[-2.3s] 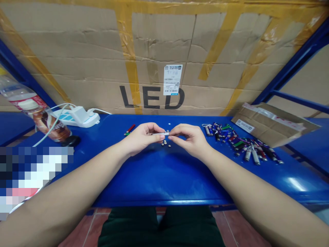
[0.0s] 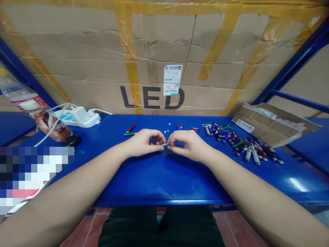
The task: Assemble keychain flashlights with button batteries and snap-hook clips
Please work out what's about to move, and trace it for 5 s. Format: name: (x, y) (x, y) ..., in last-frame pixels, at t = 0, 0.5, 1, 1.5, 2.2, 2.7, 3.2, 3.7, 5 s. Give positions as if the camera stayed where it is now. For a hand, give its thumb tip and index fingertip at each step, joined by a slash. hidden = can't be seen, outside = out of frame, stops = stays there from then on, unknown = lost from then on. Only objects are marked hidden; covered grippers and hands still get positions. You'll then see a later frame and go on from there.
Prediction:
silver flashlight body: (161, 145) (159, 141) (158, 141) (156, 141) (158, 141) (160, 147) (161, 148) (161, 147) (160, 145)
small button battery: hidden (166, 132) (166, 136) (182, 186) (195, 193) (164, 146) (163, 146) hidden hidden
left hand: (164, 149)/(165, 144) (162, 146)/(162, 141) (161, 145)/(161, 139) (158, 144)/(159, 139) (159, 145)/(160, 140) (161, 153)/(162, 146) (162, 154)/(163, 147) (161, 153)/(162, 148) (162, 150)/(162, 143)
right hand: (170, 147)/(172, 149) (171, 140)/(167, 134) (169, 142)/(166, 137) (187, 199)/(180, 189) (199, 198)/(196, 204) (166, 148)/(164, 150) (167, 150)/(164, 150) (172, 149)/(168, 149) (165, 145)/(165, 147)

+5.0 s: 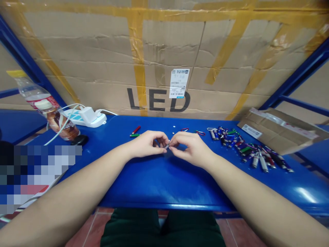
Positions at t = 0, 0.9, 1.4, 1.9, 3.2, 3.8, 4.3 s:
silver flashlight body: (166, 148) (168, 148) (170, 149) (174, 145) (160, 134) (166, 142) (172, 144)
silver flashlight end cap: hidden hidden hidden hidden (211, 160) (191, 144) (181, 143)
left hand: (167, 152)/(168, 146) (165, 151)/(165, 142) (102, 126)/(93, 128) (119, 127)/(114, 125) (162, 138)/(163, 136) (167, 146)/(169, 143) (174, 148)/(175, 144)
right hand: (171, 148)/(171, 150) (172, 149)/(173, 149) (175, 146)/(177, 147) (178, 140)/(180, 142) (210, 158)/(208, 155) (192, 148)/(189, 147) (180, 145)/(179, 142)

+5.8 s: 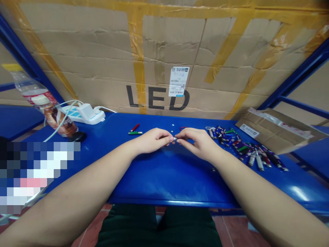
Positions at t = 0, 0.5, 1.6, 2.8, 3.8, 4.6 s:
silver flashlight body: (170, 140) (168, 140) (168, 138) (161, 124) (164, 135) (168, 139)
silver snap-hook clip: (193, 136) (193, 136) (193, 136) (193, 136) (185, 132) (175, 129)
silver flashlight end cap: (175, 139) (175, 140) (175, 139) (165, 121) (167, 127) (171, 134)
left hand: (175, 139)/(174, 145) (175, 142)/(175, 143) (174, 141)/(172, 141) (163, 123)/(162, 127) (169, 129)/(170, 126) (176, 138)/(174, 136)
right hand: (178, 141)/(176, 141) (173, 138)/(178, 146) (175, 138)/(179, 145) (194, 130)/(188, 128) (182, 135)/(189, 134) (176, 133)/(179, 132)

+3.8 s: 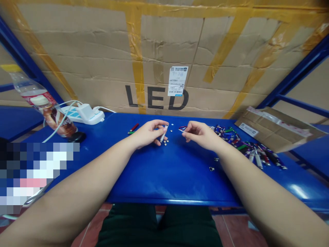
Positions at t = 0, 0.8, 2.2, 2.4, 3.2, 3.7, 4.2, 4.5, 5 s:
silver flashlight body: (163, 134) (167, 139) (211, 131) (211, 132) hidden hidden hidden hidden hidden
green flashlight body: (131, 132) (131, 132) (131, 132) (131, 132) (131, 132) (131, 132) (131, 132) (140, 133) (149, 129)
silver snap-hook clip: (184, 132) (174, 128) (216, 121) (213, 122) hidden hidden hidden hidden hidden
silver flashlight end cap: (167, 127) (171, 133) (214, 127) (212, 126) hidden hidden hidden hidden hidden
left hand: (168, 129)/(169, 125) (175, 137)/(173, 136) (169, 139)/(170, 139) (169, 140)/(170, 140) (165, 137)/(167, 137) (137, 126)/(136, 120) (132, 129)/(135, 124) (137, 129)/(138, 127) (150, 132)/(148, 131)
right hand: (181, 134)/(188, 134) (175, 133)/(178, 131) (215, 116)/(213, 116) (213, 118)/(211, 117) (211, 133)/(206, 131) (209, 129)/(206, 127) (197, 133)/(195, 134) (194, 133)/(191, 133) (199, 130)/(194, 131)

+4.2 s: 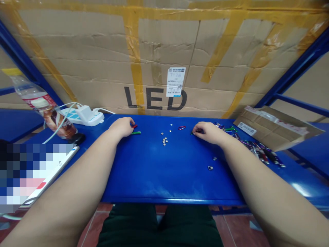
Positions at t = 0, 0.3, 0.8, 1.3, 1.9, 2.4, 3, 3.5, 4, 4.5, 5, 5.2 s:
green flashlight body: (136, 132) (138, 133) (146, 129) (150, 130) (153, 130) (168, 143) (171, 140) (171, 139) (165, 135) (165, 136) (169, 138) (166, 133)
small button battery: (171, 131) (171, 131) (171, 131) (170, 130) (178, 142) (181, 138) (174, 139) (173, 138) hidden hidden hidden hidden
small button battery: hidden hidden hidden hidden hidden hidden (172, 148) (172, 148) (171, 147) (171, 139) (170, 137) hidden
left hand: (131, 129)/(134, 125) (136, 130)/(138, 128) (149, 132)/(147, 132) (161, 134)/(165, 134) (154, 132)/(155, 132) (171, 147)/(172, 147) (175, 145)/(176, 137) (174, 143)/(176, 132) (165, 138)/(165, 135) (165, 137)/(164, 134) (169, 139)/(168, 137) (165, 135)/(167, 131)
right hand: (196, 133)/(194, 134) (192, 133)/(190, 133) (197, 130)/(193, 131) (176, 135)/(169, 130) (179, 142)/(178, 142) (183, 140)/(184, 140) (174, 140)/(175, 140) (174, 139)/(175, 141) (174, 150)/(169, 149) (173, 140)/(172, 141) (171, 137)/(171, 138) (175, 135)/(177, 135)

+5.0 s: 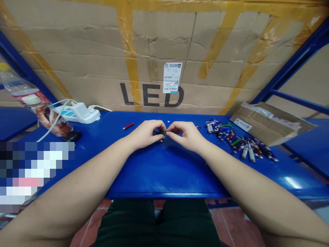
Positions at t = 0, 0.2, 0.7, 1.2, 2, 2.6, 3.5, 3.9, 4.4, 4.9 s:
green flashlight body: (161, 132) (159, 128) (151, 136) (154, 136) (159, 131) (161, 133) (164, 135) stops
left hand: (165, 136)/(165, 134) (162, 132)/(163, 127) (150, 140)/(155, 140) (161, 141)/(157, 141) (167, 134)/(166, 136) (161, 133)/(161, 133) (167, 138)/(166, 135) (167, 138)/(166, 135) (167, 138)/(166, 135) (165, 139)/(167, 133)
right hand: (167, 133)/(168, 135) (171, 131)/(173, 131) (178, 135)/(179, 135) (192, 119)/(196, 119) (167, 136)/(170, 134) stops

